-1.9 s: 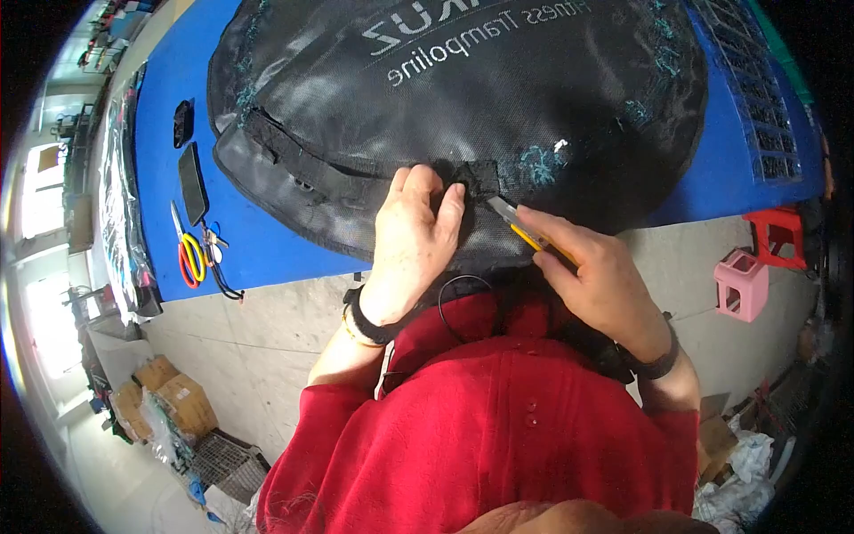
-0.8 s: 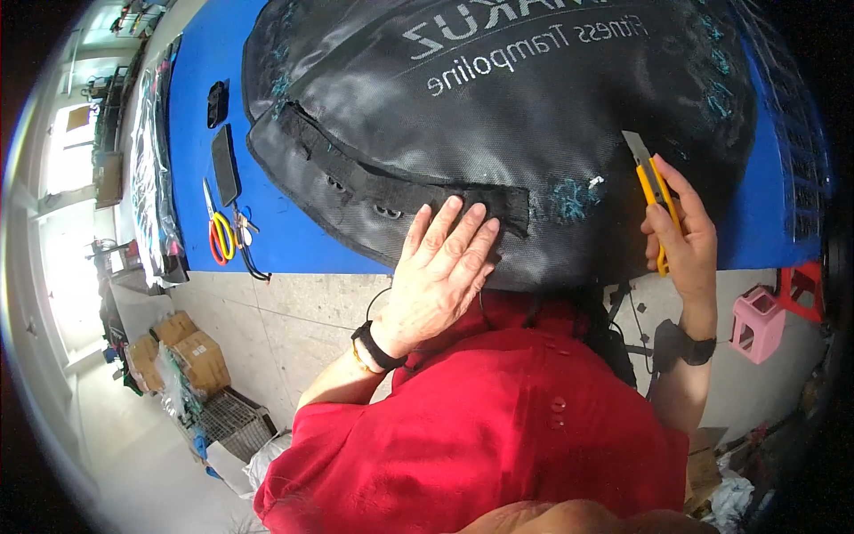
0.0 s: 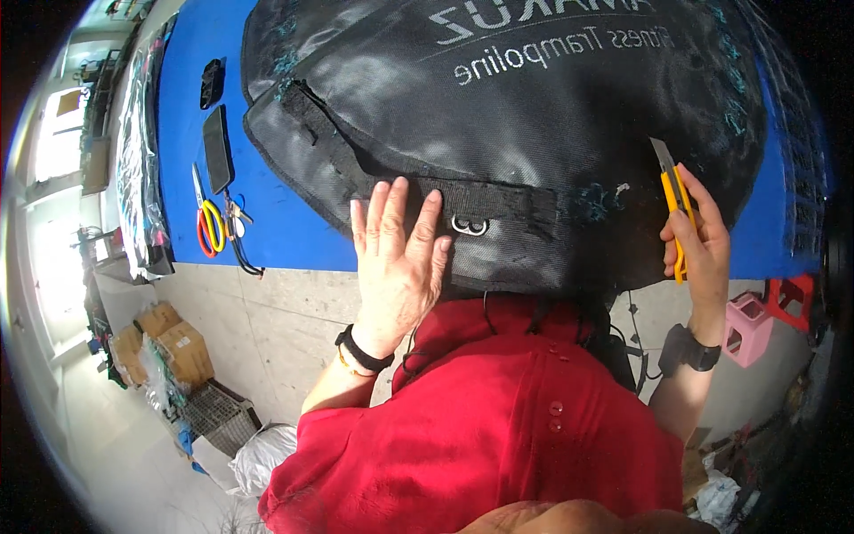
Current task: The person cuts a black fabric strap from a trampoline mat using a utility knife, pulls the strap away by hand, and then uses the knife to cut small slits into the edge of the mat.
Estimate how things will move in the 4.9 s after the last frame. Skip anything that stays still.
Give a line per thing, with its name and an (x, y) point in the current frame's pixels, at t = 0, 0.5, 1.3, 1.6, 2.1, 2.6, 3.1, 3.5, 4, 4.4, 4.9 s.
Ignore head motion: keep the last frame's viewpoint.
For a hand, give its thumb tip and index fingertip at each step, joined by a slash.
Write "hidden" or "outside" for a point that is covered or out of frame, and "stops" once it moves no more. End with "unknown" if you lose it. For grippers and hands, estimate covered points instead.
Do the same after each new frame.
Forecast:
black fabric strap with metal hooks: (407, 191) (408, 181) (402, 174) (400, 172) (399, 171) (401, 167) (396, 167) (390, 166) (394, 163) (405, 166) (415, 166)
left hand: (441, 238)/(435, 195) (435, 219)/(417, 172) (417, 210)/(382, 161) (419, 208)/(358, 153) (419, 211)/(356, 148) (416, 208)/(359, 136) (438, 181)/(350, 134) (426, 184)/(321, 130) (342, 150)/(304, 116) (319, 134)/(298, 105) (314, 132)/(302, 117)

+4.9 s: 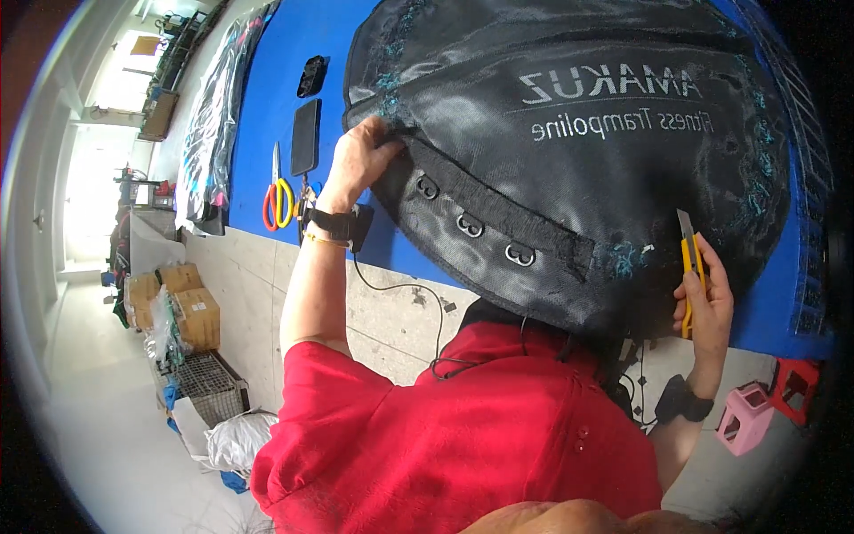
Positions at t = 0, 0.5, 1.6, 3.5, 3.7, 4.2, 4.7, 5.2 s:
yellow utility knife: (691, 263) (692, 265) (688, 265) (688, 265) (689, 264) (651, 291) (637, 289) (639, 289)
left hand: (399, 148)/(390, 132) (403, 136)/(377, 119) (560, 244)/(541, 228) (569, 250)/(560, 241) (563, 243)/(554, 236) (564, 245)/(558, 238) (581, 243)/(566, 237) (570, 242)/(558, 235)
right hand: (688, 274)/(698, 238) (688, 273)/(697, 238) (683, 274)/(691, 236) (683, 272)/(695, 234) (684, 272)/(695, 237) (646, 304)/(659, 265) (629, 305)/(641, 266) (629, 304)/(642, 265)

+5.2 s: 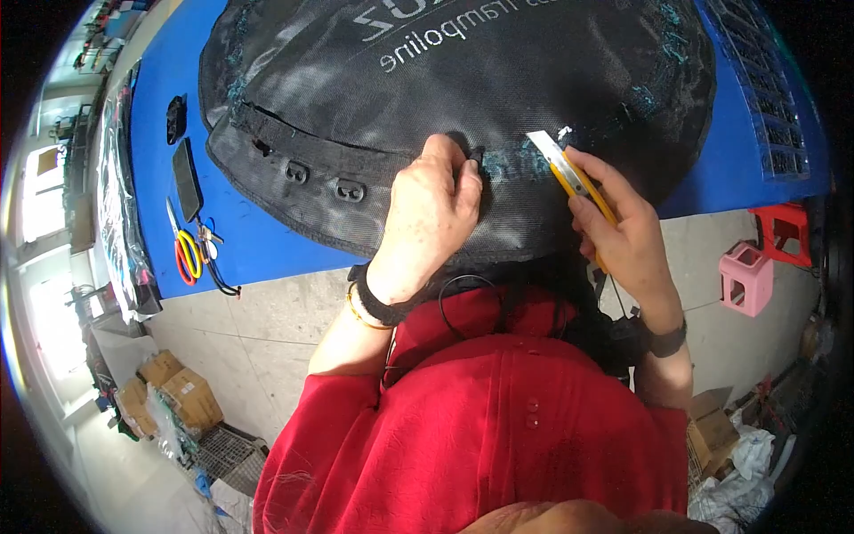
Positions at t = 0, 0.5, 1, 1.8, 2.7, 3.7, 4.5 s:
yellow utility knife: (576, 184) (547, 205) (536, 206) (537, 227) (526, 198) (535, 230) (524, 201)
right hand: (572, 204)/(569, 156) (549, 228)/(540, 180) (538, 229)/(529, 184) (539, 246)/(526, 202) (528, 216)/(520, 173) (538, 249)/(528, 202) (529, 221)/(520, 175)

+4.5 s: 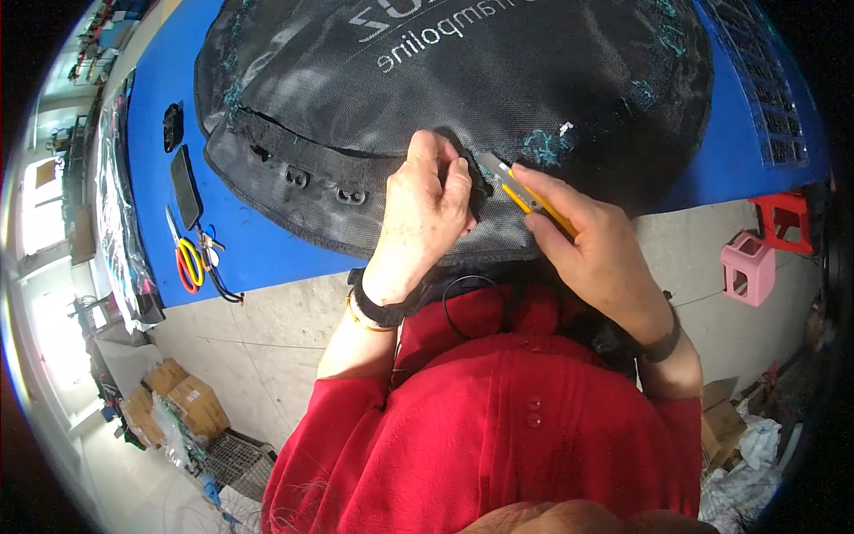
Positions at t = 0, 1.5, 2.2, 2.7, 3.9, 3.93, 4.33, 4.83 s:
yellow utility knife: (527, 198) (539, 224) (526, 205) (534, 223) (516, 186) (517, 186) (515, 190) (531, 218)
right hand: (533, 217)/(523, 171) (546, 245)/(533, 199) (531, 223)/(518, 175) (540, 242)/(525, 197) (520, 201)/(509, 155) (521, 203)/(510, 156) (520, 207)/(508, 163) (536, 233)/(520, 188)

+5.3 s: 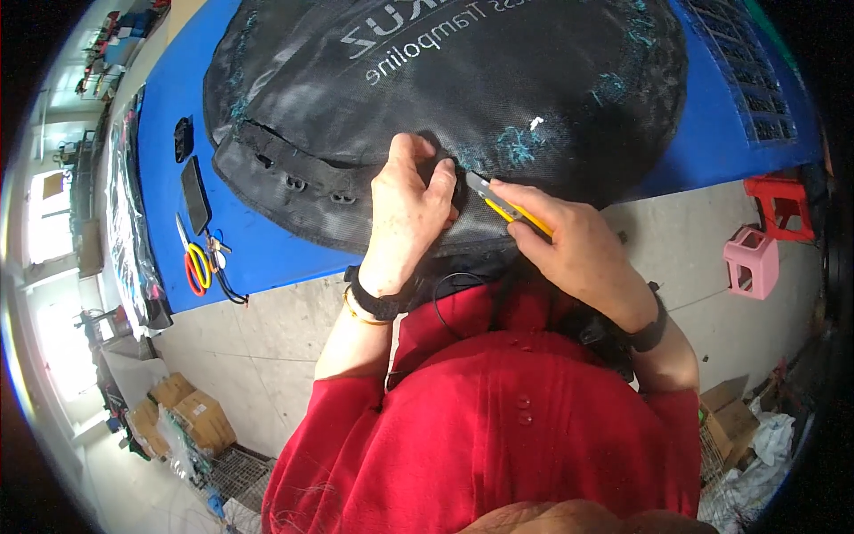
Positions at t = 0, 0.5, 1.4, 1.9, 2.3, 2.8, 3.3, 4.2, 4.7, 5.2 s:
yellow utility knife: (512, 211) (504, 193) (509, 215) (520, 208) (493, 187) (492, 190) (508, 216) (490, 183) (490, 188) (501, 208)
black fabric strap with metal hooks: (343, 179) (341, 182) (340, 183) (339, 183) (338, 184) (336, 186) (338, 184) (337, 200) stops
left hand: (445, 161)/(430, 156) (438, 164)/(427, 166) (439, 164)/(426, 166) (435, 167)/(425, 170) (436, 168)/(427, 171) (435, 169)/(425, 172) (436, 166)/(424, 167) (431, 174)/(418, 181) stops
right hand: (517, 225)/(500, 184) (510, 209)/(493, 167) (517, 232)/(498, 190) (525, 223)/(505, 180) (502, 201)/(484, 161) (502, 206)/(483, 166) (515, 228)/(495, 189) (496, 199)/(480, 157) (496, 203)/(481, 164) (509, 222)/(490, 181)

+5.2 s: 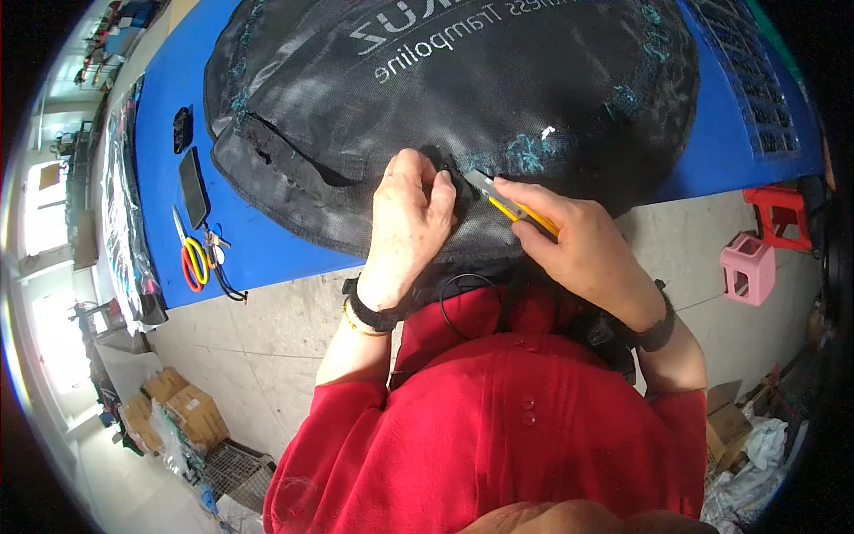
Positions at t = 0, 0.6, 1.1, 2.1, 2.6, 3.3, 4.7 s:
yellow utility knife: (515, 210) (520, 221) (510, 207) (517, 226) (522, 227) (505, 191) (537, 209)
left hand: (442, 176)/(428, 180) (448, 180)/(432, 182) (452, 182)/(437, 175) (451, 180)/(437, 170) (444, 165)/(430, 162) (441, 170)/(434, 171) (478, 184)/(443, 171)
right hand: (521, 224)/(504, 182) (527, 235)/(509, 193) (518, 222)/(501, 180) (521, 241)/(504, 197) (528, 242)/(510, 201) (510, 207)/(498, 163) (541, 226)/(527, 184)

